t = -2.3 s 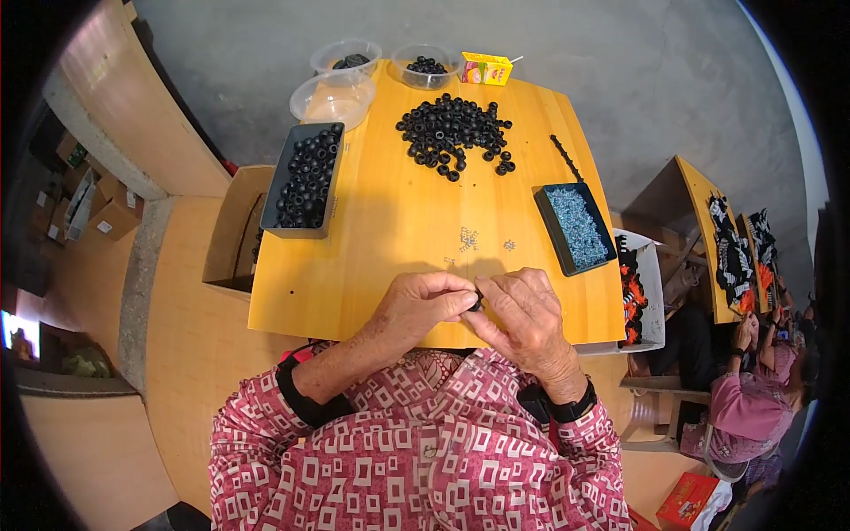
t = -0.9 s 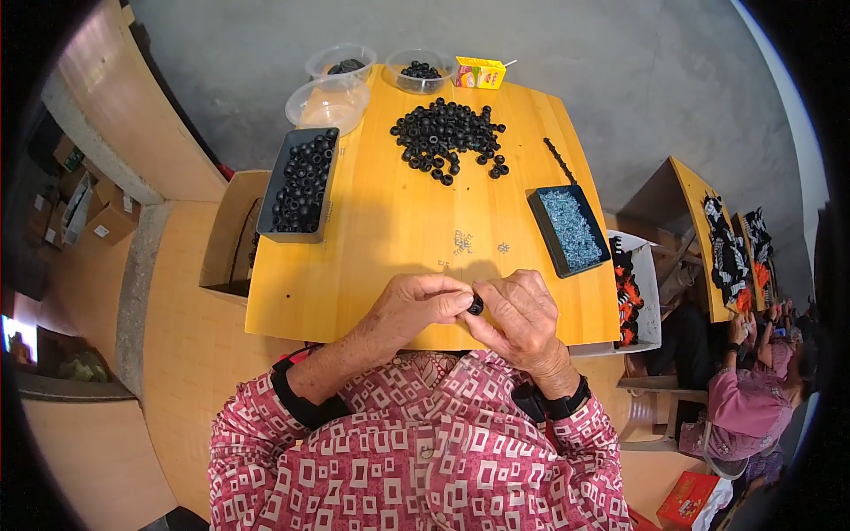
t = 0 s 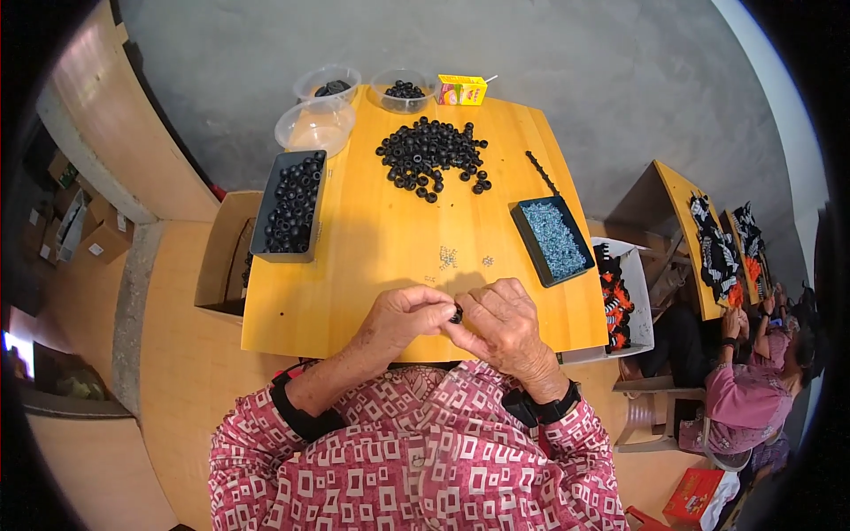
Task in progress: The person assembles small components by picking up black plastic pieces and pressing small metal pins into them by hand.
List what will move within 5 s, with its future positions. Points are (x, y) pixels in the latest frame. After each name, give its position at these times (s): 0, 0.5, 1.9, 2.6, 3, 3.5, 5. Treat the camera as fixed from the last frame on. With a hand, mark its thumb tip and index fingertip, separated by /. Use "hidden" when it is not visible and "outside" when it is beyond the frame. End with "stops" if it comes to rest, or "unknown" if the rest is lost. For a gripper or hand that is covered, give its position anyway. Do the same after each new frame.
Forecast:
black plastic ring piece: (456, 315) (448, 311) (437, 281) (441, 299) stops
left hand: (448, 309)/(453, 307) (443, 281)/(458, 285) (430, 286)/(432, 286) (433, 298)/(434, 300) (433, 302)/(435, 304) (434, 304)/(434, 303) (434, 297)/(437, 298)
right hand: (454, 323)/(462, 301) (444, 316)/(456, 302) (437, 293)/(437, 266) (433, 310)/(449, 292) (433, 309)/(452, 293) (448, 308)/(452, 290) (434, 308)/(456, 303)

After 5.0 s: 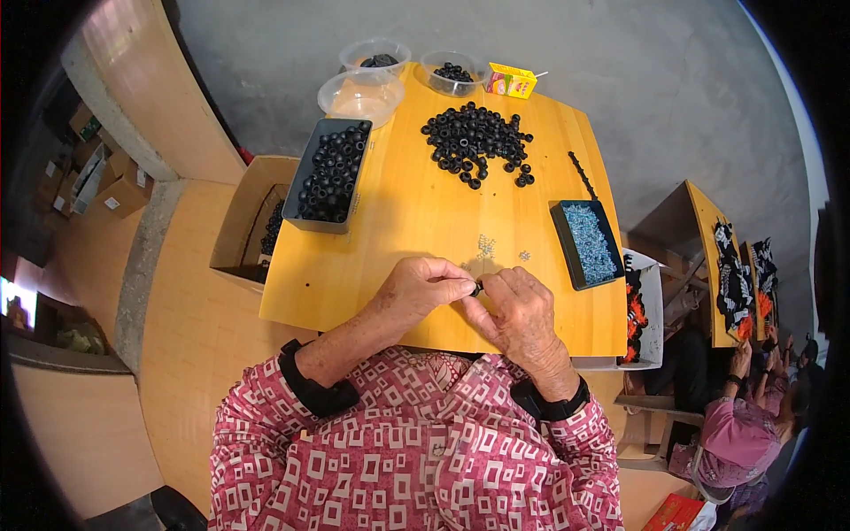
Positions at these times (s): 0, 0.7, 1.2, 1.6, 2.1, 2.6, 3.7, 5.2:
black plastic ring piece: (475, 287) (471, 291) (453, 301) (458, 300) (495, 282) (507, 265) (475, 285) (477, 279)
left hand: (469, 286)/(469, 287) (466, 272)/(468, 270) (459, 251)/(492, 265) (456, 246)/(493, 265) (448, 244)/(482, 266) (443, 245)/(474, 265) (466, 277)/(472, 277) (464, 275)/(470, 271)
right hand: (467, 297)/(490, 294) (463, 298)/(483, 290) (449, 305)/(460, 293) (451, 300)/(461, 290) (485, 284)/(505, 291) (500, 269)/(522, 278) (471, 290)/(492, 285) (474, 286)/(493, 287)

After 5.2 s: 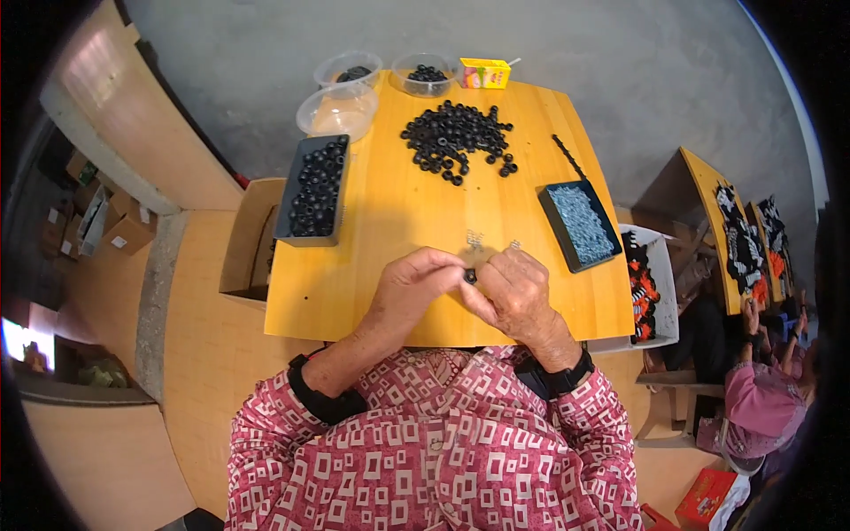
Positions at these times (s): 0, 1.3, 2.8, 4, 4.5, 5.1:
black plastic ring piece: (457, 181) (457, 181) (462, 179) (439, 250) (457, 296) (430, 257)
left hand: (456, 272)/(463, 267) (382, 269)/(395, 262) (452, 263)/(461, 264) (433, 242)/(440, 245) (447, 296)/(456, 286) (419, 260)/(430, 248)
right hand: (468, 282)/(487, 281) (503, 258)/(506, 250) (468, 182)/(472, 177) (449, 263)/(447, 242) (441, 220)/(437, 206) (373, 156)/(373, 147)

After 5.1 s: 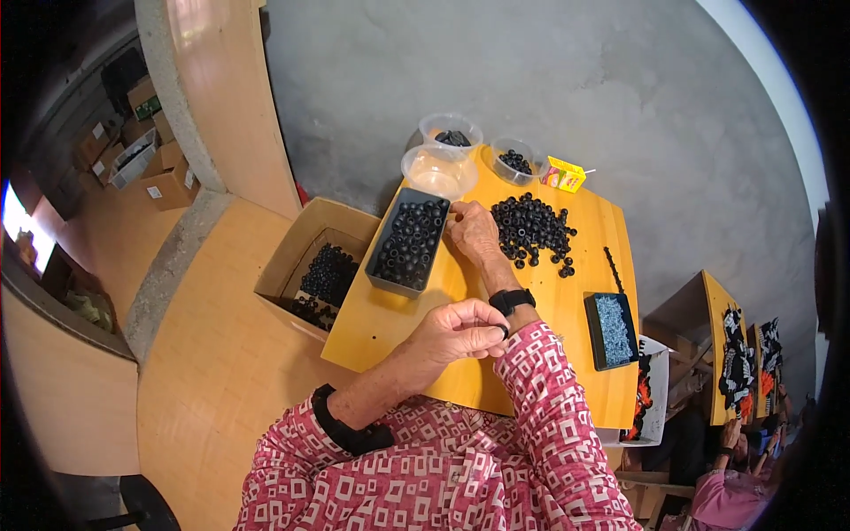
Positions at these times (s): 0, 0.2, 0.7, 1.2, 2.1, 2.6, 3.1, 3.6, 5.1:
black plastic ring piece: (503, 332) (493, 321) (477, 303) (500, 319) (508, 329) hidden hidden hidden hidden
small metal pin: hidden hidden hidden (509, 319) (509, 336) (506, 336) (506, 337) (504, 339) (498, 336)
left hand: (495, 332)/(504, 324) (489, 321)/(498, 317) (465, 298)/(472, 294) (483, 317)/(494, 308) (491, 326)/(499, 321) (499, 337)/(506, 345) (498, 335)/(500, 351) (497, 339)/(496, 353) (487, 332)/(492, 333)
right hand: (450, 220)/(451, 211) (449, 222)/(450, 215) (466, 248)/(471, 246) (519, 325)/(519, 317) (516, 344)/(518, 333) stops

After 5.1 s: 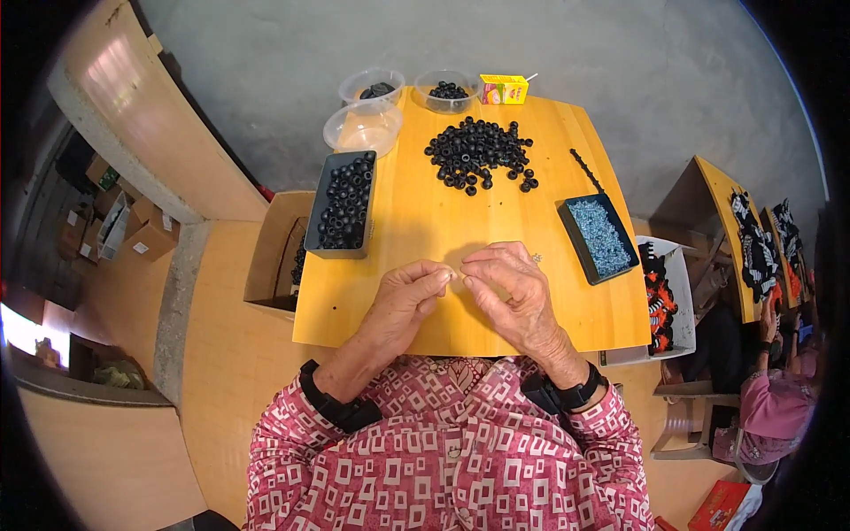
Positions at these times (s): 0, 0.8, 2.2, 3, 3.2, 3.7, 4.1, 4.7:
black plastic ring piece: hidden hidden (454, 277) (470, 288) stops
small metal pin: (457, 275) (460, 277) (474, 273) (480, 290) hidden hidden hidden hidden
left hand: (445, 273)/(454, 273) (451, 275)/(459, 284) (453, 280)/(464, 265) (465, 292)/(471, 279) (468, 295)/(473, 283) (470, 290)/(475, 282) (467, 286)/(473, 281) (471, 293)/(475, 284)
right hand: (475, 281)/(472, 272) (472, 283)/(470, 272) (489, 278)/(489, 271) (490, 294)/(493, 287) (489, 293)/(491, 285) stops

